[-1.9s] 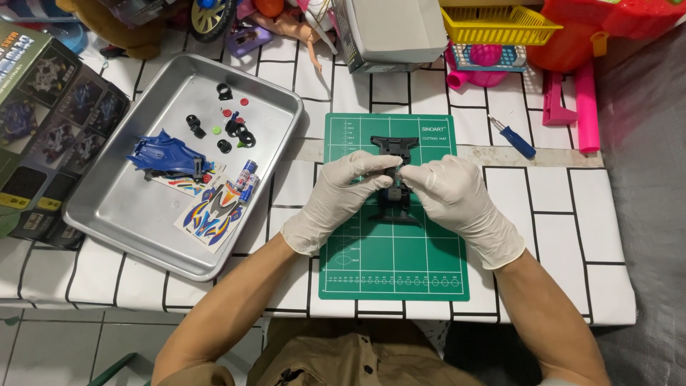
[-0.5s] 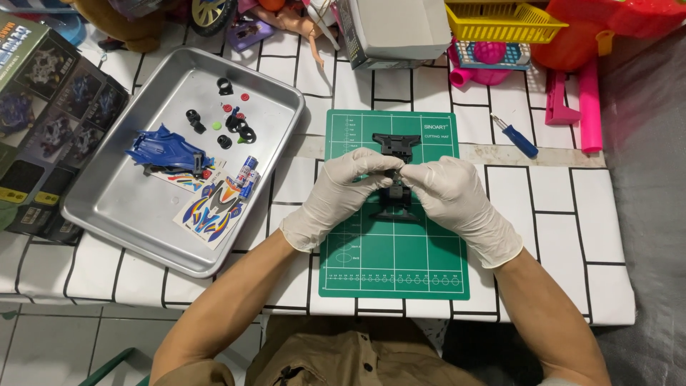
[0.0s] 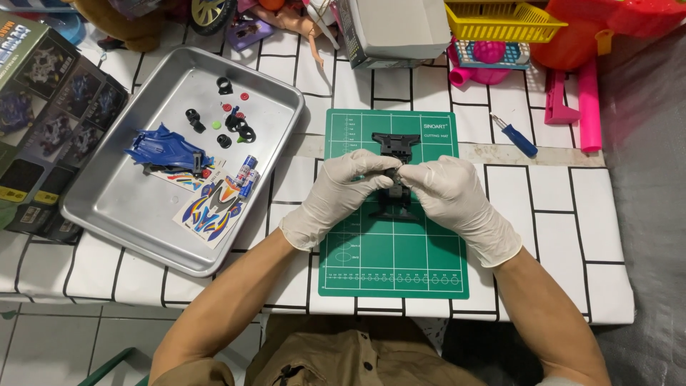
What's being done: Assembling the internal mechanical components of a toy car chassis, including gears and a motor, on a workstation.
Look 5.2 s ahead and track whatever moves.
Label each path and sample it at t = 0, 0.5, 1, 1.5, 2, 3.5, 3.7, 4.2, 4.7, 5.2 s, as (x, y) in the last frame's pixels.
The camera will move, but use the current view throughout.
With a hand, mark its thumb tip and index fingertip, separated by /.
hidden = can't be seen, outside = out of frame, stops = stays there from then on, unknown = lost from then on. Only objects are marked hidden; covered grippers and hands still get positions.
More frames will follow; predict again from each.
black toy wheel: (247, 134) (247, 134) (247, 134) (247, 134) hidden (308, 124) (365, 157) (393, 172) stops
left hand: (397, 180)/(398, 158) (395, 182)/(395, 176) (395, 183)/(385, 197) (395, 183)/(387, 194) (313, 123)/(287, 99) (311, 121)/(310, 100) (377, 166)/(371, 147) (396, 180)/(396, 164) (398, 184)/(397, 155) (401, 187)/(399, 156)

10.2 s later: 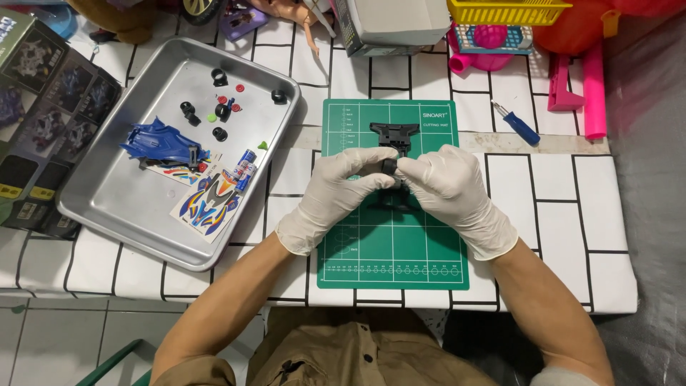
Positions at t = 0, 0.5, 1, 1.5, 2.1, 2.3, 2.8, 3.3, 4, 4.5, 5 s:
left hand: (395, 181)/(392, 151) (394, 183)/(390, 157) (395, 186)/(389, 159) (393, 182)/(391, 158) (390, 168)/(391, 150) (400, 175)/(397, 155) (392, 174)/(388, 160) (389, 174)/(388, 161) (391, 174)/(389, 161) (390, 161)/(386, 133) (371, 148)/(375, 134)

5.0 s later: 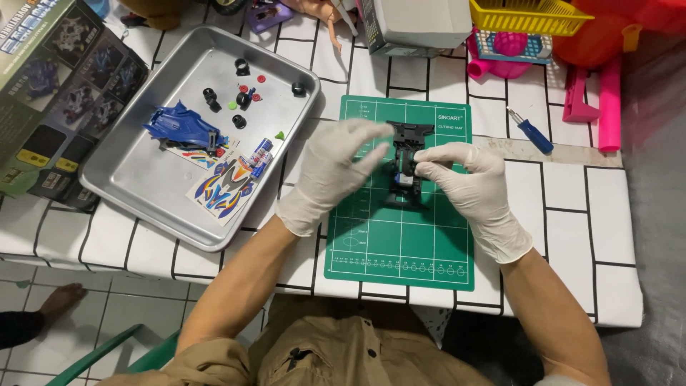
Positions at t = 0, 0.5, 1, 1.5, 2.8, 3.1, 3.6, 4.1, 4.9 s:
black toy wheel: (239, 121) (280, 128) (328, 135) (385, 144) hidden hidden hidden hidden hidden
thin metal axle: (412, 157) (416, 157) hidden hidden (418, 146) (419, 148) (436, 140) (432, 145) (427, 142)
left hand: (388, 144)/(394, 129) (305, 121)/(271, 123) (301, 118)/(287, 112) (392, 153)/(394, 128) (374, 149)/(384, 138) (371, 158)/(379, 153) (396, 155)/(398, 126) (399, 160)/(397, 128) (390, 154)/(397, 125)
right hand: (415, 162)/(417, 155) (417, 154)/(415, 148) (417, 153)/(417, 147) (420, 149)/(413, 147) (432, 146)/(418, 141) (434, 142)/(425, 139) (448, 139)/(443, 138) (445, 141)/(437, 140) (442, 143)/(434, 144)

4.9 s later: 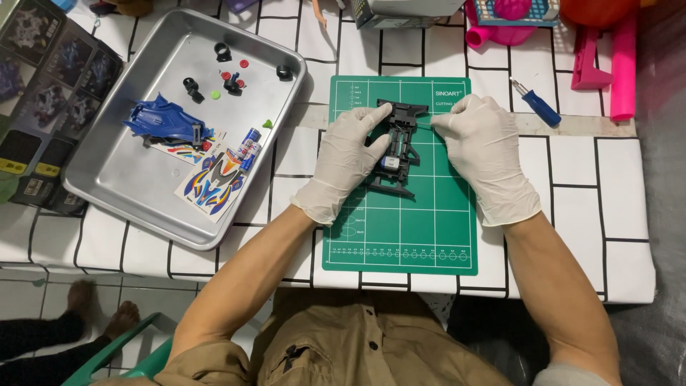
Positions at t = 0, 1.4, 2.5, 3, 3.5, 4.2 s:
right hand: (440, 123)/(432, 124) (439, 126)/(430, 124) (437, 127)/(428, 125) (435, 124)/(429, 121) (424, 122)/(419, 117) (425, 135)/(418, 115)

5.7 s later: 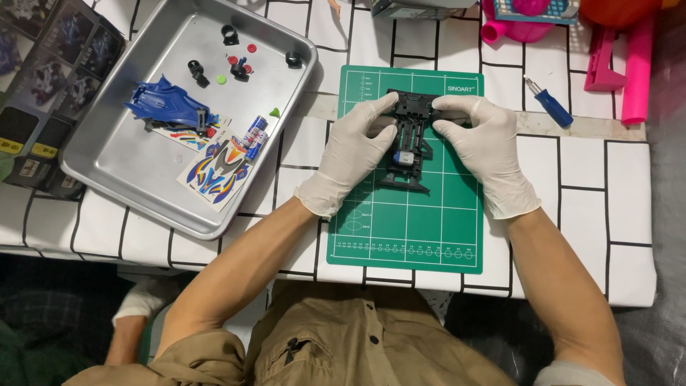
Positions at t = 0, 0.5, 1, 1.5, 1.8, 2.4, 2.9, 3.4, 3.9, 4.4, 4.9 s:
black toy wheel: hidden hidden (374, 124) (379, 119) (383, 119) (383, 118) (380, 119) (382, 122) (385, 115) stops
left hand: (393, 128)/(395, 92) (378, 145)/(383, 121) (379, 134)/(387, 112) (382, 133)/(385, 110) (387, 133)/(386, 110) (390, 131)/(388, 110) (385, 129)/(388, 109) (388, 133)/(392, 113) (385, 123)/(390, 102) stops

